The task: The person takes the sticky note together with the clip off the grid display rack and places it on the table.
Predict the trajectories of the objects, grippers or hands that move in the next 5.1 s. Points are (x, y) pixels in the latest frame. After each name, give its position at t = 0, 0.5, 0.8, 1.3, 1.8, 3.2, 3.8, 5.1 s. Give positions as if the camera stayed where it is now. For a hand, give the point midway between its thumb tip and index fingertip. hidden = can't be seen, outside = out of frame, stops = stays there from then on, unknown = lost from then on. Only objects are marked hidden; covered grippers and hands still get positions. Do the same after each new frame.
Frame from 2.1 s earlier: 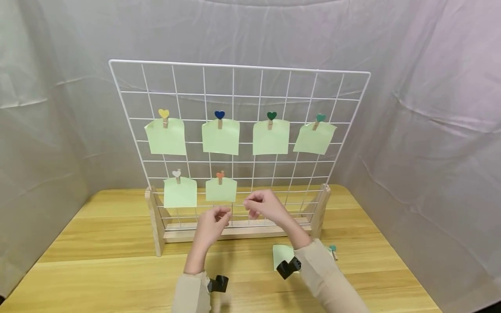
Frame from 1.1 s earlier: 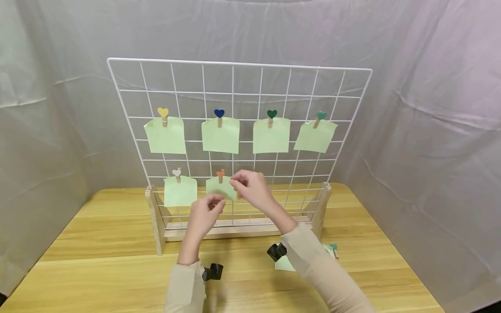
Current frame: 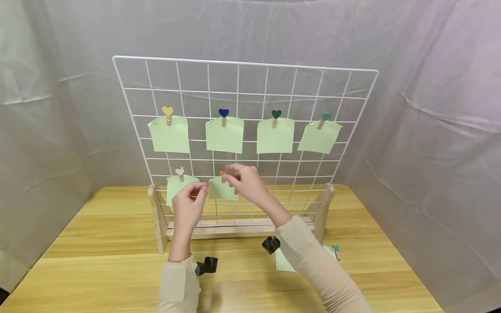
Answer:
left hand: (208, 186) (209, 185) (210, 185) (211, 186) (215, 188) (217, 191) (216, 192) (216, 196)
right hand: (224, 172) (224, 171) (224, 172) (225, 172) (224, 172) (225, 174) (226, 174) (235, 172)

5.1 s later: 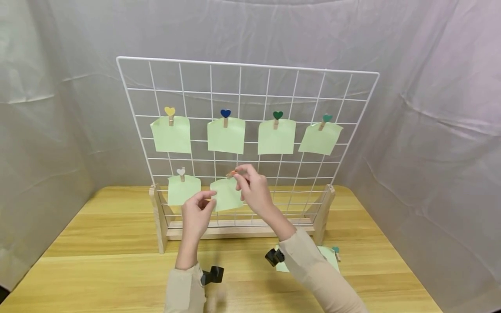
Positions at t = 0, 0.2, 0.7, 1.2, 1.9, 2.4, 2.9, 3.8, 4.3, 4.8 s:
light green sticky note: (227, 194) (227, 196) (228, 201) (228, 206) (231, 218) (234, 222) (236, 225) (240, 230) (243, 235) (245, 239)
orange heart wooden clip: (231, 175) (234, 176) (238, 182) (243, 189) (252, 201) (256, 210) (258, 215) (262, 223) (265, 229) (267, 233)
left hand: (217, 196) (218, 197) (219, 202) (219, 208) (222, 220) (225, 224) (227, 226) (232, 231) (234, 235) (238, 239)
right hand: (236, 173) (238, 175) (243, 181) (247, 189) (254, 201) (258, 208) (261, 213) (266, 221) (267, 226) (268, 230)

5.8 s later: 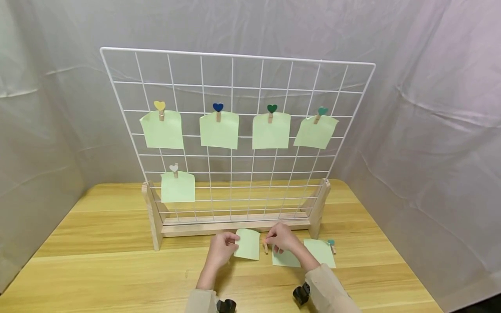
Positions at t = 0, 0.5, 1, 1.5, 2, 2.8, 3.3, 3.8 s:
light green sticky note: (247, 244) (250, 248) (251, 251) stops
left hand: (239, 243) (242, 246) (243, 251) (242, 250) (240, 249) (235, 238) (230, 234) (224, 230)
right hand: (266, 242) (267, 244) (267, 246) (268, 246) (266, 244) (259, 234) (252, 227) (247, 224)

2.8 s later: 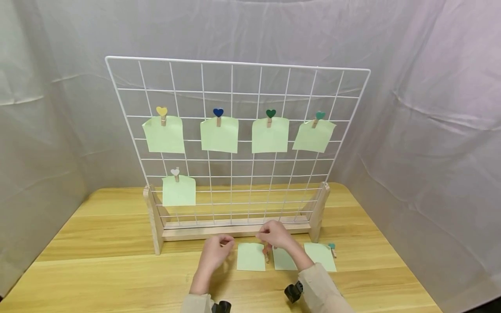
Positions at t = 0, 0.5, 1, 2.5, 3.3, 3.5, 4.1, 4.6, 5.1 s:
left hand: (235, 242) (230, 237) (224, 233) (204, 226) (189, 220) (185, 217) (177, 214) (169, 206) (164, 204)
right hand: (259, 237) (253, 230) (248, 227) (230, 216) (222, 211) (219, 209) (214, 204) (203, 193) (196, 192)

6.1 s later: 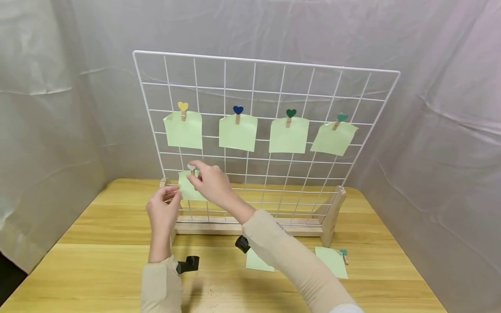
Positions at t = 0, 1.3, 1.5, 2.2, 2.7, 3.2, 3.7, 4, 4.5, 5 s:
light green sticky note: (190, 189) (190, 187) (191, 187) (191, 186) (190, 187) (190, 187) (193, 188) (195, 188) (197, 192) (200, 200)
white heart wooden clip: (192, 169) (192, 167) (191, 168) (192, 169) (191, 170) (193, 169) (200, 168) (209, 168) (215, 177) (223, 187)
left hand: (180, 189) (182, 192) (183, 191) (185, 191) (185, 192) (182, 192) (183, 194) (184, 195) (185, 200) (189, 207)
right hand: (189, 169) (193, 165) (193, 166) (193, 168) (194, 167) (195, 168) (202, 167) (211, 165) (218, 176) (226, 186)

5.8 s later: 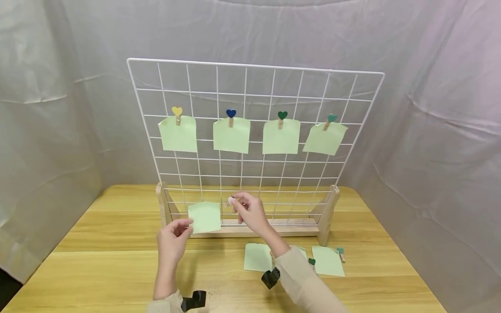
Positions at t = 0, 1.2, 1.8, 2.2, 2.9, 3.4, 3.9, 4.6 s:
light green sticky note: (205, 217) (218, 235) (222, 244) (224, 249) (222, 256) stops
white heart wooden clip: (231, 202) (241, 220) (241, 239) (241, 247) (239, 251) stops
left hand: (194, 225) (206, 240) (211, 248) (212, 252) (210, 259) (210, 260) (208, 257) (212, 239)
right hand: (232, 199) (242, 218) (243, 234) (242, 243) (240, 248) (240, 249) (239, 246) (236, 230)

